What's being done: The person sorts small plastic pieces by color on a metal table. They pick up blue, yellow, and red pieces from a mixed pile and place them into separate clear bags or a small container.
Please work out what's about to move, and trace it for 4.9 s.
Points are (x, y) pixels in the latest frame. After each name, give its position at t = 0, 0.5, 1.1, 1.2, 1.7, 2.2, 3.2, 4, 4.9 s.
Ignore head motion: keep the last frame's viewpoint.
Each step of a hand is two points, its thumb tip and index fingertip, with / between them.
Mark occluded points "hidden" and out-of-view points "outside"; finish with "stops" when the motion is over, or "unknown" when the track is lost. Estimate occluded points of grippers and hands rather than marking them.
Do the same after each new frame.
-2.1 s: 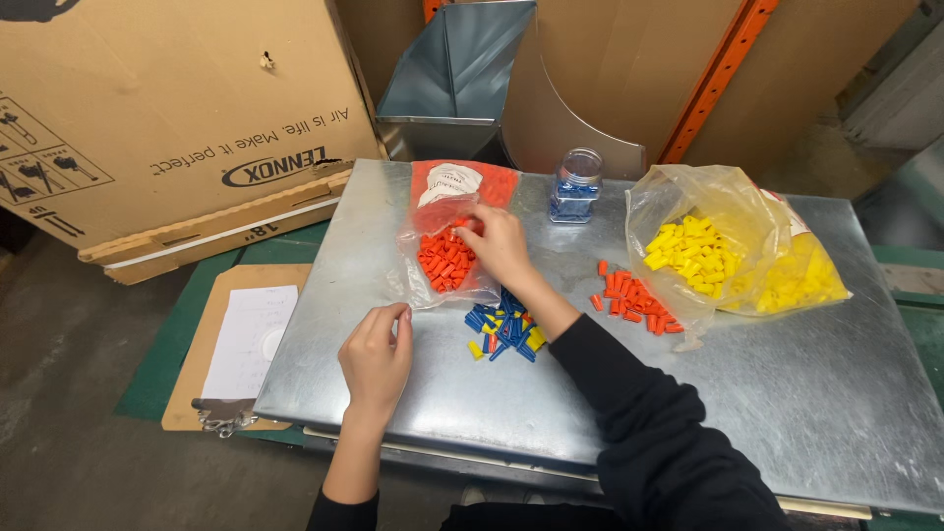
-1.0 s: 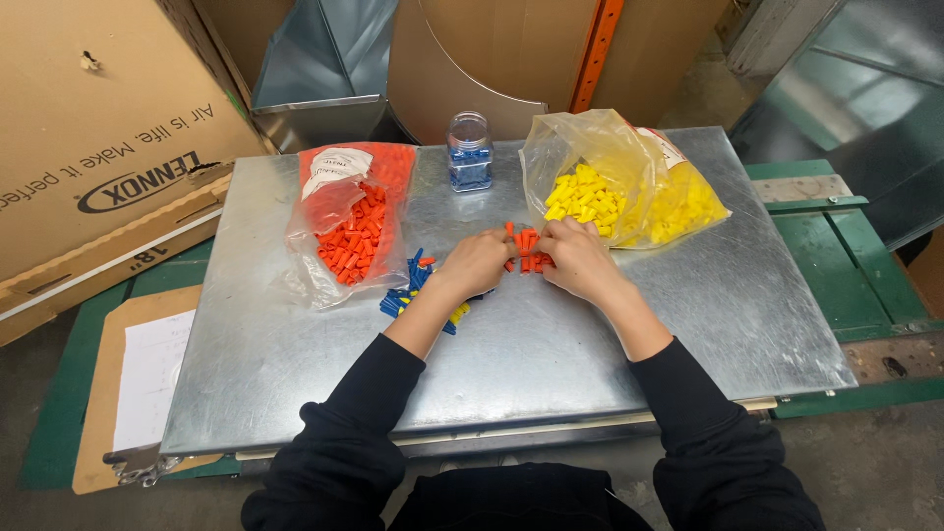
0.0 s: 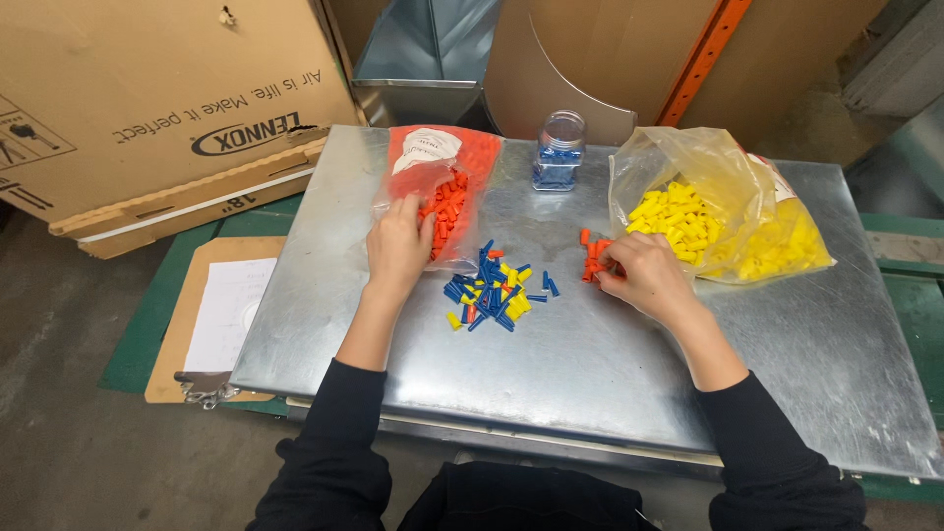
red plastic wire nut: (606, 264) (483, 212) hidden hidden hidden hidden hidden hidden hidden
red plastic wire nut: hidden hidden hidden hidden (597, 274) (586, 288) hidden hidden hidden
red plastic wire nut: hidden (604, 286) (604, 286) (604, 286) (620, 290) (628, 294) (597, 255) (424, 190) hidden
left hand: (431, 219)/(424, 209) (378, 266)/(384, 262) (441, 278)/(445, 266) (474, 275)/(479, 264) (580, 271)/(601, 267) (583, 290)/(586, 285) (461, 212)/(456, 208) (353, 296)/(357, 293) (569, 241)/(590, 225)
right hand: (603, 277)/(607, 267) (483, 221)/(486, 210) (542, 221)/(535, 211) (574, 235)/(567, 224) (618, 307)/(617, 289) (617, 307)/(620, 296) (572, 266)/(577, 256) (447, 194)/(444, 184) (598, 283)/(604, 264)

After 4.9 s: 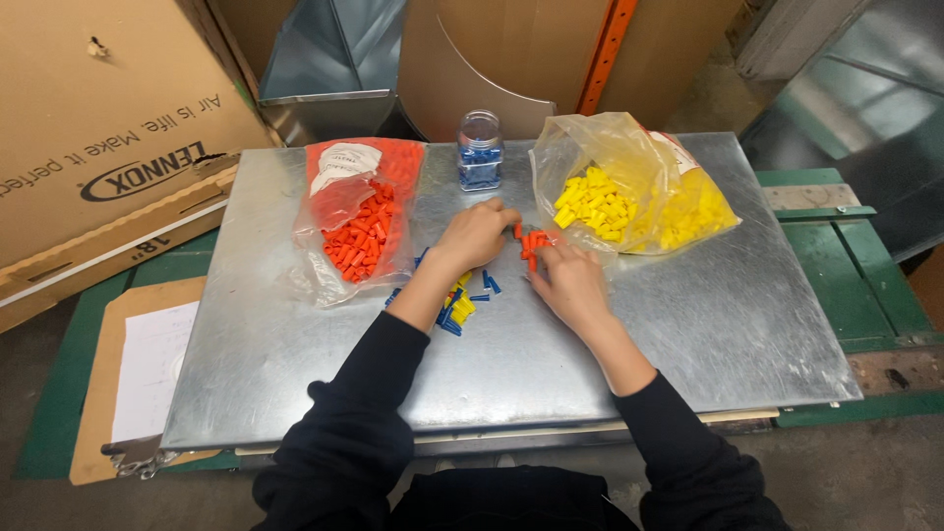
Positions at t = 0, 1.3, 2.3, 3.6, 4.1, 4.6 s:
red plastic wire nut: (533, 264) (480, 246) hidden hidden hidden hidden
blue plastic anchor: hidden hidden hidden (459, 263) (504, 136) (473, 133)
left hand: (499, 238)/(517, 220) (331, 250)/(321, 242) (363, 323)/(371, 313) (422, 338)/(424, 322) stops
right hand: (532, 275)/(536, 255) (471, 255)/(475, 246) (435, 218)/(427, 208) (461, 269)/(456, 261) (502, 141)/(496, 126) (474, 135)/(479, 123)

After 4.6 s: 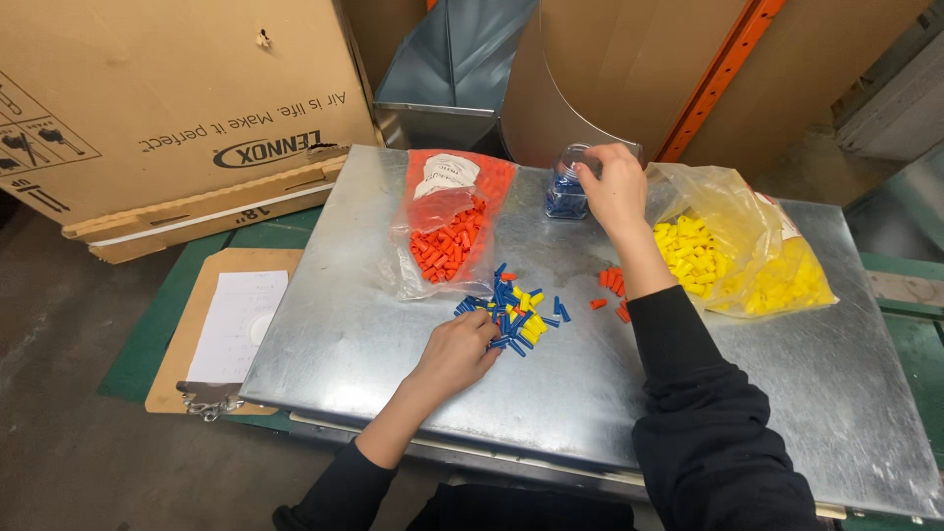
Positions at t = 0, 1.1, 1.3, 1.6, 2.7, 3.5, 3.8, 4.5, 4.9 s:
blue plastic anchor: (494, 342) (578, 152) hidden hidden hidden hidden hidden hidden hidden
blue plastic anchor: hidden (564, 332) (606, 251) (594, 163) hidden hidden hidden hidden hidden
blue plastic anchor: hidden hidden (576, 314) (576, 314) (580, 311) (572, 159) (599, 169) hidden hidden
blue plastic anchor: hidden hidden hidden hidden hidden hidden hidden (557, 319) (585, 273)
left hand: (493, 351)/(495, 338) (577, 162)/(579, 156) (569, 158)/(571, 155) (514, 217)/(519, 213) (551, 300)/(566, 296) (544, 295)/(549, 293) (547, 296)/(552, 291) (544, 295)/(549, 295) (539, 302)/(543, 300)
right hand: (581, 166)/(588, 156) (565, 336)/(564, 328) (604, 256)/(601, 243) (606, 167)/(603, 156) (578, 322)/(585, 313) (581, 164)/(578, 162) (602, 174)/(605, 164) (564, 327)/(562, 316) (585, 281)/(586, 271)

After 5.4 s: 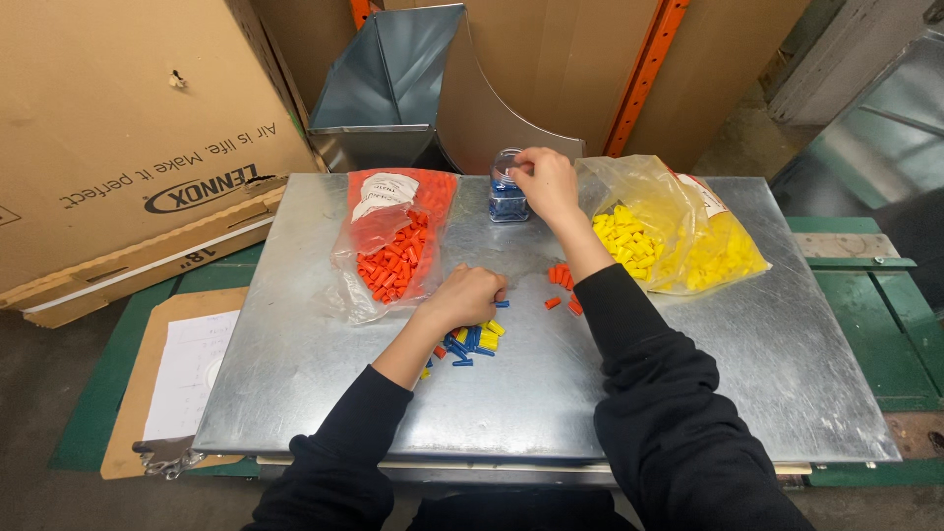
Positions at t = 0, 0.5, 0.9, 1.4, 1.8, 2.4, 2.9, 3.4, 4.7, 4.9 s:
blue plastic anchor: (501, 304) (501, 237) (522, 139) hidden hidden hidden hidden hidden hidden hidden
blue plastic anchor: hidden hidden hidden hidden hidden (482, 351) (523, 167) hidden hidden hidden
blue plastic anchor: hidden (468, 362) (468, 362) (468, 362) (464, 364) (467, 368) (448, 371) (453, 230) hidden hidden
left hand: (490, 305)/(498, 302) (503, 253)/(507, 239) (523, 148)/(520, 141) (505, 196)/(508, 189) (451, 369)/(456, 360) (458, 374)/(461, 366) (442, 378)/(445, 370) (455, 238)/(458, 228) (414, 367)/(421, 358) (421, 371)/(427, 361)
right hand: (515, 172)/(517, 163) (566, 235)/(559, 229) (562, 260)/(555, 255) (557, 268)/(552, 263) (498, 345)/(495, 338) (488, 357)/(486, 349) (520, 173)/(522, 163) (535, 258)/(530, 252) (459, 357)/(453, 341) (461, 357)/(449, 342)

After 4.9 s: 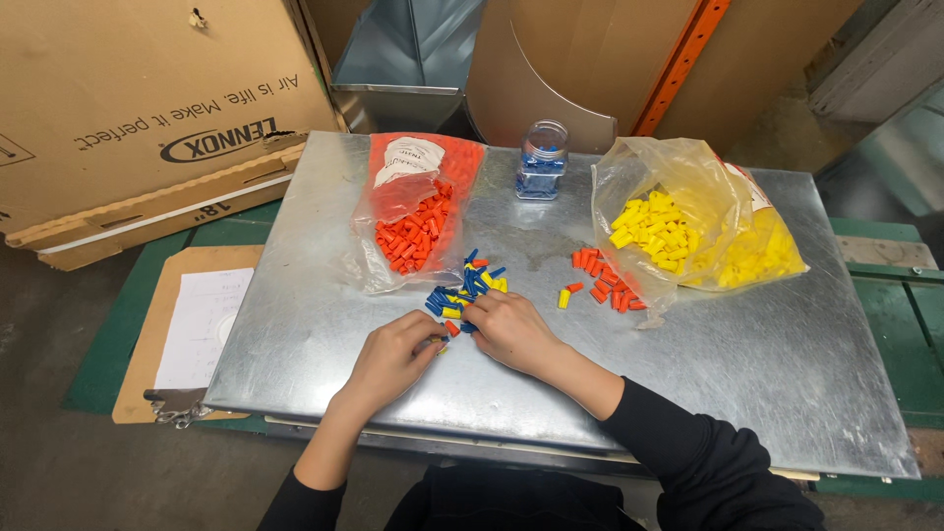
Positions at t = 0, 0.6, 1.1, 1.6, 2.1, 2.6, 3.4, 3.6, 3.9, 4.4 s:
blue plastic anchor: (468, 326) (484, 299) (494, 280) (549, 136) hidden hidden hidden hidden hidden hidden
blue plastic anchor: (441, 339) (471, 321) (479, 298) (441, 313) (527, 142) hidden hidden hidden hidden hidden
blue plastic anchor: hidden hidden hidden hidden hidden hidden (484, 330) (486, 325) (514, 278) (571, 243)
blue plastic anchor: hidden hidden hidden hidden hidden hidden hidden hidden (471, 330) (531, 147)
left hand: (440, 345)/(446, 335) (477, 327)/(476, 301) (474, 311)/(477, 296) (450, 319)/(452, 307) (539, 146)/(536, 135) (527, 152)/(530, 148) (459, 341)/(465, 324) (460, 336)/(464, 327) (466, 338)/(469, 330) (534, 149)/(540, 136)
right hand: (480, 333)/(468, 317) (491, 314)/(487, 296) (491, 292)/(488, 273) (548, 144)/(548, 131) (603, 202)/(601, 193) (575, 239)/(574, 230) (498, 328)/(493, 321) (498, 328)/(495, 321) (518, 289)/(518, 277) (566, 255)/(571, 242)

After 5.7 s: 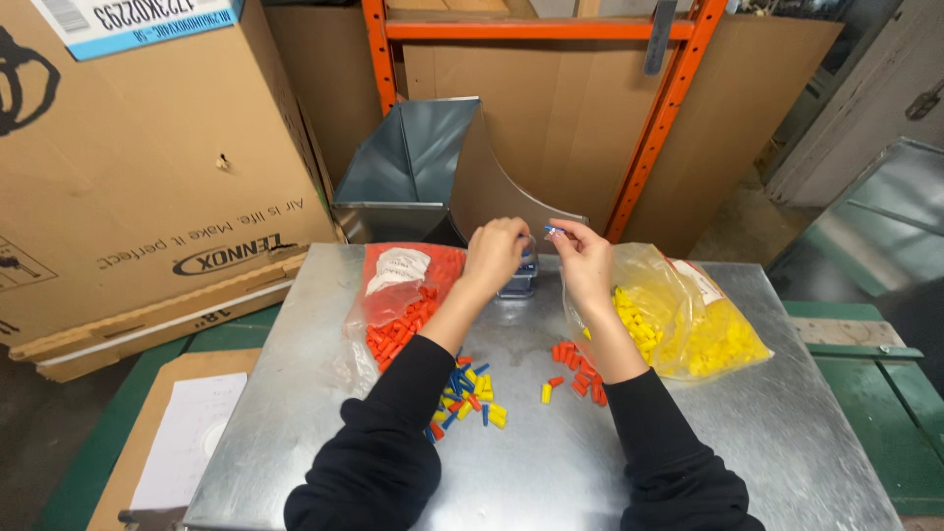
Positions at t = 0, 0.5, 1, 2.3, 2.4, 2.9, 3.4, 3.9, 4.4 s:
blue plastic anchor: (553, 230) (527, 236) hidden hidden hidden hidden hidden hidden hidden
yellow plastic wire nut: (426, 445) (426, 445) (426, 445) (455, 423) (482, 402) (613, 308) hidden hidden hidden
yellow plastic wire nut: (499, 412) (499, 412) (499, 412) (501, 419) (503, 422) (591, 413) (660, 375) (608, 330) hidden
yellow plastic wire nut: (497, 420) (497, 420) (497, 420) (501, 427) (503, 426) (598, 418) (662, 381) (673, 373) (689, 384)
left hand: (526, 240)/(525, 237) (516, 248)/(520, 247) (448, 309)/(452, 304) (455, 437)/(455, 421) (481, 417)/(481, 400) (615, 321)/(615, 309) (654, 368)/(665, 364) (622, 335)/(622, 321) (647, 347)/(653, 344)
right hand: (554, 235)/(551, 219) (534, 238)/(530, 236) (537, 250)/(536, 247) (508, 438)/(506, 417) (508, 435)/(507, 419) (594, 427)/(603, 410) (654, 387)/(667, 378) (667, 382)/(682, 375) (697, 399)/(700, 383)

